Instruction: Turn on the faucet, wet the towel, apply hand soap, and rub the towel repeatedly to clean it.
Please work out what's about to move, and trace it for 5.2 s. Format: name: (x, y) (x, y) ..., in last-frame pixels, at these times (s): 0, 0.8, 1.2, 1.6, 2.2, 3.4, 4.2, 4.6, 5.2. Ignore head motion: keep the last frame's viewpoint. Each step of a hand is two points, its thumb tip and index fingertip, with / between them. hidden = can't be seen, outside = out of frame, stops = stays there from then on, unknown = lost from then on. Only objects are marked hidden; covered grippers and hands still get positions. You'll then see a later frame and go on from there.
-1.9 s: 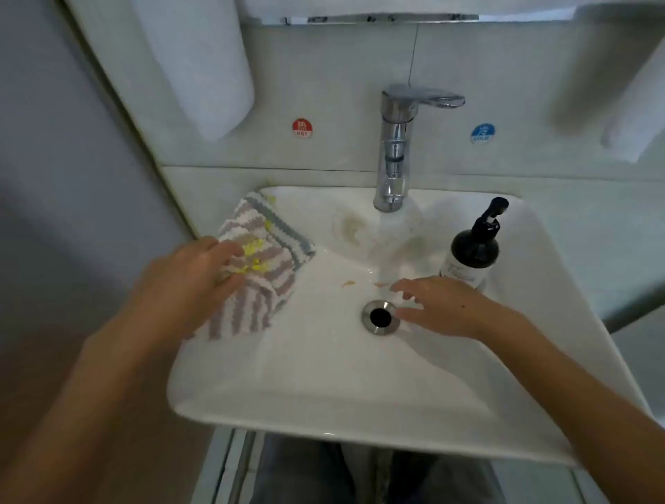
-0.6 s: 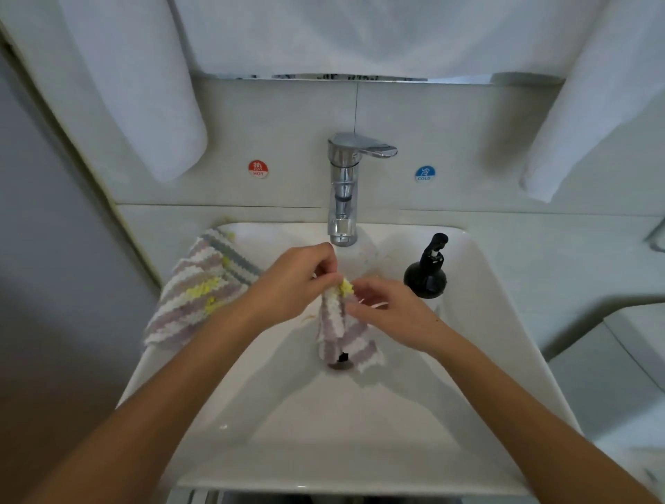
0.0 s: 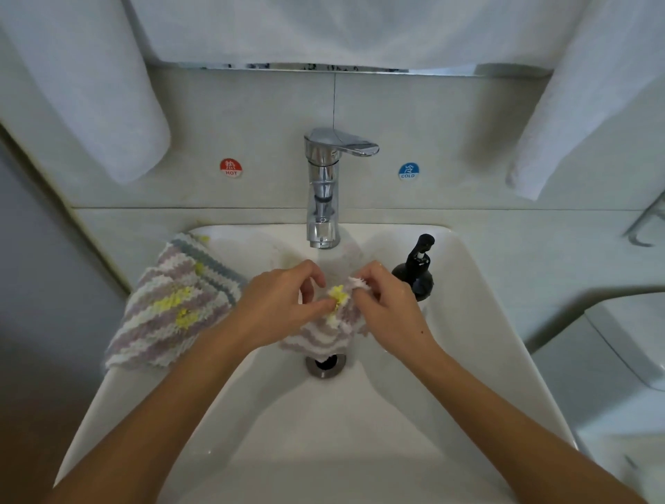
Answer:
small purple and white striped towel: (328, 322) (315, 311) (307, 318) (305, 320) (290, 327) (341, 314) (393, 310) (386, 322) (386, 314)
left hand: (336, 300)/(323, 288) (333, 284)/(333, 280) (330, 281)/(334, 275) (326, 281)/(330, 282) (316, 292)/(310, 300) (352, 273)/(355, 262) (400, 273)/(404, 258) (394, 290)/(406, 275) (388, 287)/(403, 265)
right hand: (355, 287)/(354, 291) (358, 230)/(371, 200) (354, 139)/(362, 139) (348, 132)/(360, 139) (342, 114)/(352, 123) (399, 224)/(411, 182) (392, 280)/(406, 236) (403, 270)/(411, 229) (397, 278)/(408, 237)

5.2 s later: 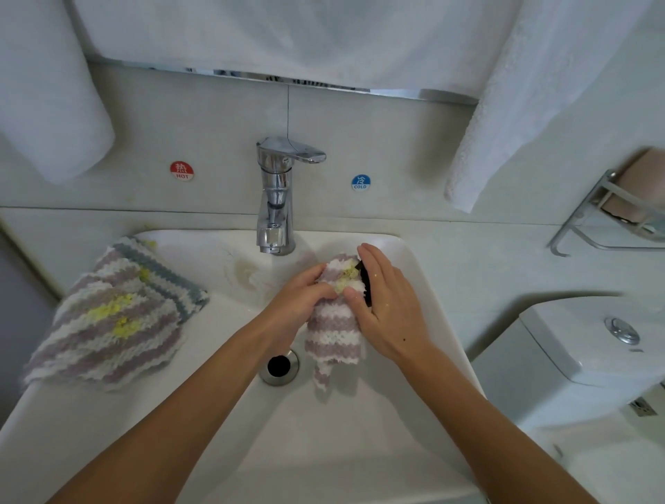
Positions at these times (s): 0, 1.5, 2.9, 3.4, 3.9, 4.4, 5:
small purple and white striped towel: (336, 318) (282, 306) (286, 322) (277, 320) (281, 320) (283, 322) (291, 359)
left hand: (338, 292)/(352, 271) (269, 291)/(257, 285) (270, 303)/(250, 303) (276, 294)/(264, 298) (265, 256)/(270, 285) (268, 269)/(275, 296) (277, 275)/(284, 307)
right hand: (346, 282)/(358, 244) (311, 292)/(319, 296) (292, 292)/(290, 290) (300, 295)/(327, 307) (275, 271)/(282, 286) (277, 276)/(278, 294) (286, 270)/(292, 290)

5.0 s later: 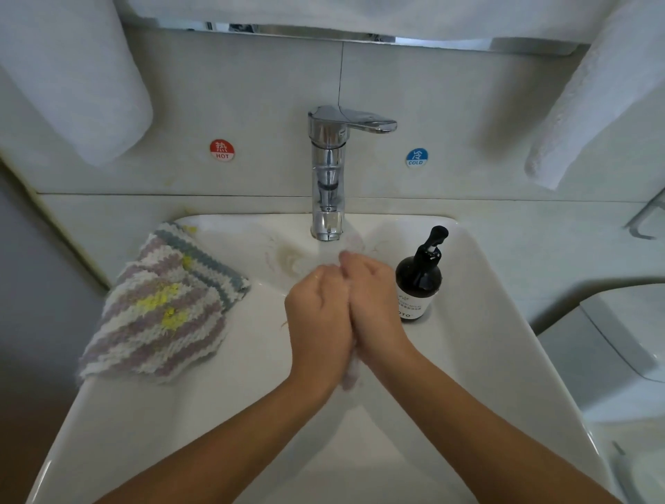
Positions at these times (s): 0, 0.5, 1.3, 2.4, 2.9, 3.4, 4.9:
small purple and white striped towel: (352, 358) (343, 336) (354, 357) (354, 373) (352, 355) (346, 305) (335, 310)
left hand: (333, 265)/(344, 302) (324, 246)/(335, 283) (334, 263)/(353, 297) (338, 261)/(357, 296) (331, 260)/(353, 293) (326, 242)/(307, 275) (315, 297)/(299, 294)
right hand: (340, 259)/(350, 282) (346, 262)/(351, 295) (340, 258)/(348, 288) (351, 256)/(350, 285) (342, 260)/(346, 292) (349, 254)/(367, 274) (349, 308)/(355, 292)

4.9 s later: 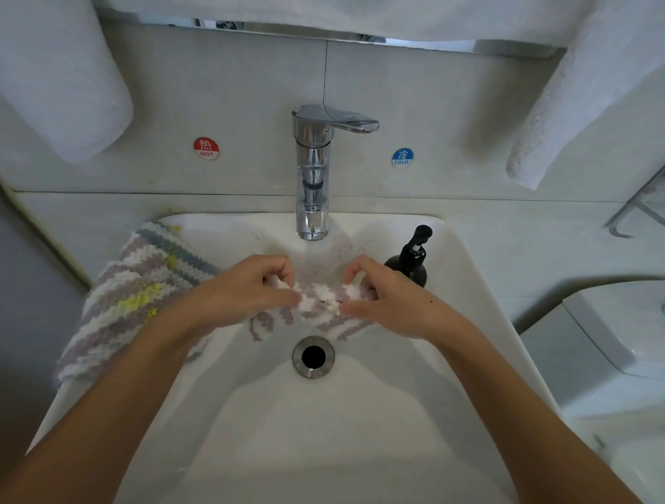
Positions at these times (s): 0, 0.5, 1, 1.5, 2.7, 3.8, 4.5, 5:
small purple and white striped towel: (320, 309) (323, 302) (336, 281) (333, 282) (328, 292) (342, 292) (317, 296) (329, 287)
left hand: (301, 296)/(285, 293) (303, 301)/(300, 299) (326, 251)/(320, 280) (317, 241)/(324, 286) (310, 255)/(320, 292) (325, 254)/(330, 297) (299, 252)/(301, 286) (311, 252)/(320, 295)
right hand: (334, 307)/(340, 291) (344, 306)/(352, 304) (340, 251)/(351, 270) (324, 258)/(332, 273) (324, 277)/(337, 297) (334, 261)/(337, 281) (317, 286)/(316, 310) (319, 261)/(319, 284)

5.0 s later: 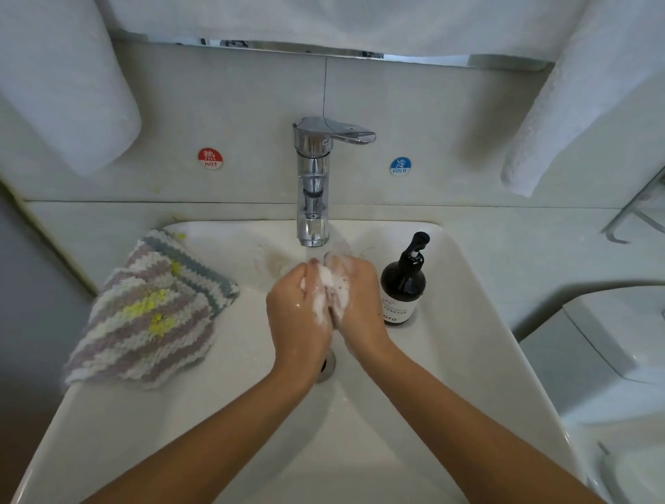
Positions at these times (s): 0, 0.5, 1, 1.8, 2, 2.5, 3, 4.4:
small purple and white striped towel: (329, 292) (318, 301) (319, 290) (340, 290) (326, 290) (320, 289) (322, 286) (318, 295)
left hand: (312, 259)/(321, 301) (303, 265)/(305, 304) (302, 247)/(310, 287) (322, 265)/(335, 305) (311, 256)/(322, 296) (304, 236)/(286, 277) (305, 292)/(306, 271) (303, 251)/(311, 291)
right hand: (320, 267)/(319, 289) (320, 287)/(318, 301) (322, 280)/(322, 296) (329, 271)/(333, 290) (325, 286)/(323, 298) (320, 249)/(339, 285) (331, 260)/(353, 290) (320, 286)/(316, 291)

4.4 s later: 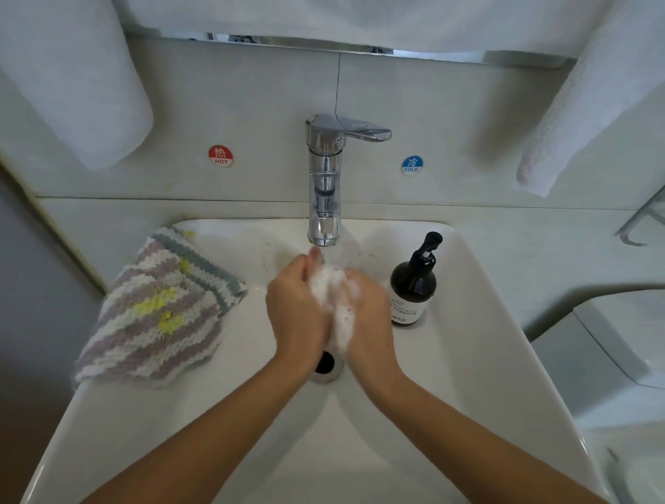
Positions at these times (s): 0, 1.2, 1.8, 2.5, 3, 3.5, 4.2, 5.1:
small purple and white striped towel: (329, 294) (337, 301) (342, 284) (348, 288) (329, 296) (342, 285) (324, 310) (340, 289)
left hand: (314, 249)/(322, 291) (326, 262)/(339, 286) (340, 268)/(344, 287) (333, 263)/(349, 296) (309, 252)/(325, 287) (330, 278)/(336, 299) (308, 253)/(309, 279) (323, 276)/(322, 273)
right hand: (331, 285)/(328, 290) (338, 272)/(335, 304) (344, 267)/(348, 281) (346, 268)/(353, 294) (330, 278)/(334, 303) (338, 271)/(340, 285) (319, 277)/(324, 299) (372, 254)/(369, 257)

